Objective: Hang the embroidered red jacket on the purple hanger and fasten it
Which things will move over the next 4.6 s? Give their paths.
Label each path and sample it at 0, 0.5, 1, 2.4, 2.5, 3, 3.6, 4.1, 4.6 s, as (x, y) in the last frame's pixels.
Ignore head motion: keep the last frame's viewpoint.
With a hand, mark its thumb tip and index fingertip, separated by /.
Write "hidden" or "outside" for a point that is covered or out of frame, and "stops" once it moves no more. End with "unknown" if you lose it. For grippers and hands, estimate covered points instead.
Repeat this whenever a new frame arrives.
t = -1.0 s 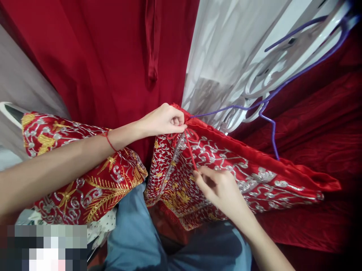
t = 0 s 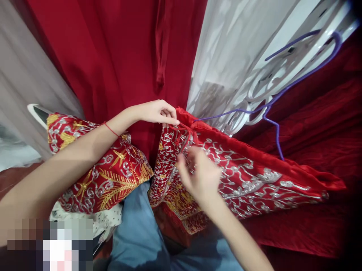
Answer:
embroidered red jacket: (102, 172) (80, 174) (169, 160) (150, 148) (148, 153) (145, 139) (165, 115) (154, 116) (157, 120)
embroidered red skirt: (218, 173) (214, 182) (214, 182) (213, 194) (213, 192) (209, 177) stops
left hand: (178, 125)/(174, 126) (155, 89)/(153, 103) unknown
right hand: (178, 159)/(178, 152) (117, 165)/(108, 158) (185, 73)/(187, 91) (182, 154)/(195, 164) (185, 149)/(195, 162) (173, 109)/(186, 101) (223, 80)/(218, 83) (177, 99)/(189, 84) (201, 98)/(205, 98)

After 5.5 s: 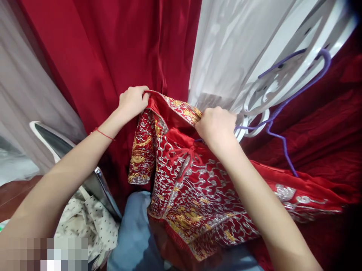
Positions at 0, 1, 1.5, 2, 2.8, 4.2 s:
embroidered red jacket: (154, 124) (159, 114) (153, 127) (152, 139) (147, 150) (166, 171)
left hand: (149, 95)/(150, 97) (149, 77)/(147, 81) (148, 109)/(146, 108) (154, 121)/(149, 118) (150, 140)/(147, 138) (238, 133)/(230, 130)
right hand: (199, 118)/(202, 118) (207, 122)/(206, 118) (206, 123)/(203, 123) (203, 124)/(202, 123) (202, 123)/(202, 122) (273, 181)/(252, 172)

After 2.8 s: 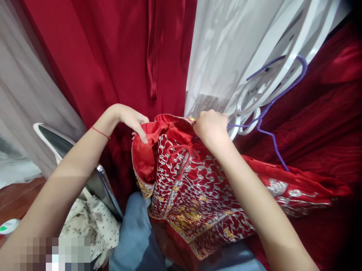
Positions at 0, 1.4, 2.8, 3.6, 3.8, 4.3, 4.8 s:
embroidered red jacket: (147, 149) (166, 168) (169, 188) (171, 178) (170, 183) (161, 183) (169, 212)
left hand: (151, 139)/(147, 138) (231, 130)/(224, 128) (252, 130)/(234, 139) (260, 126)/(236, 133) (212, 148)/(205, 132) (164, 133)/(160, 136) (213, 192)/(199, 182)
right hand: (199, 123)/(199, 122) (263, 173)/(246, 167) unknown

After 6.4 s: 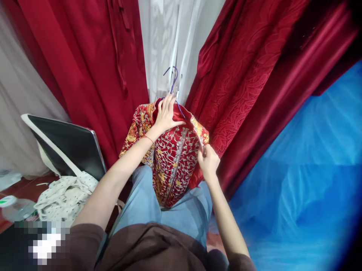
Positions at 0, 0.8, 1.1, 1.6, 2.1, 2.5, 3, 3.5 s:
embroidered red jacket: (164, 120) (168, 123) (173, 128) (165, 133) (161, 137) (160, 136) (161, 138) (162, 134)
embroidered red skirt: (173, 162) (160, 182) stops
left hand: (185, 121)/(179, 101) (183, 110)/(179, 107) (181, 107)/(179, 105) (177, 107)/(178, 104) (150, 142)/(143, 136) (146, 162)/(145, 164) (154, 179)/(153, 182) (159, 177)/(158, 179)
right hand: (201, 149)/(203, 154) (211, 151)/(210, 159) (196, 150)/(194, 154) (163, 146)/(163, 146) (171, 167)/(174, 167) (167, 173)/(168, 174) (158, 171)/(158, 171) (161, 177)/(161, 176)

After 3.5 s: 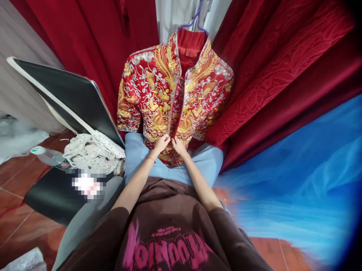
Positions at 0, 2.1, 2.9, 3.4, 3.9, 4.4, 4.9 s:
left hand: (170, 140)/(169, 142) (166, 146)/(165, 151) unknown
right hand: (172, 140)/(171, 140) (168, 150)/(169, 147) (167, 151)/(169, 150) (169, 151)/(170, 150) (169, 151)/(170, 150) (171, 151)/(172, 149) (170, 150)/(170, 151)

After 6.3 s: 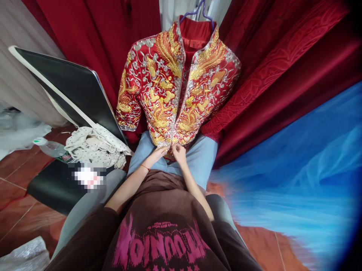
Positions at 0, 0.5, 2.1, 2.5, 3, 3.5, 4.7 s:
embroidered red jacket: (178, 85) (178, 86) (178, 87) (174, 88) (175, 91) (175, 90) (177, 93)
left hand: (169, 147)/(169, 144) (170, 147)/(170, 145) (177, 140)/(171, 142) (174, 114)/(174, 112) (177, 113)/(176, 113) (176, 115)/(174, 114) (183, 57)/(183, 56)
right hand: (171, 144)/(172, 150) (170, 144)/(171, 149) (176, 108)/(173, 115) (175, 102)/(175, 111) (184, 54)/(181, 67) (183, 67)/(181, 76) (181, 63)/(185, 75)

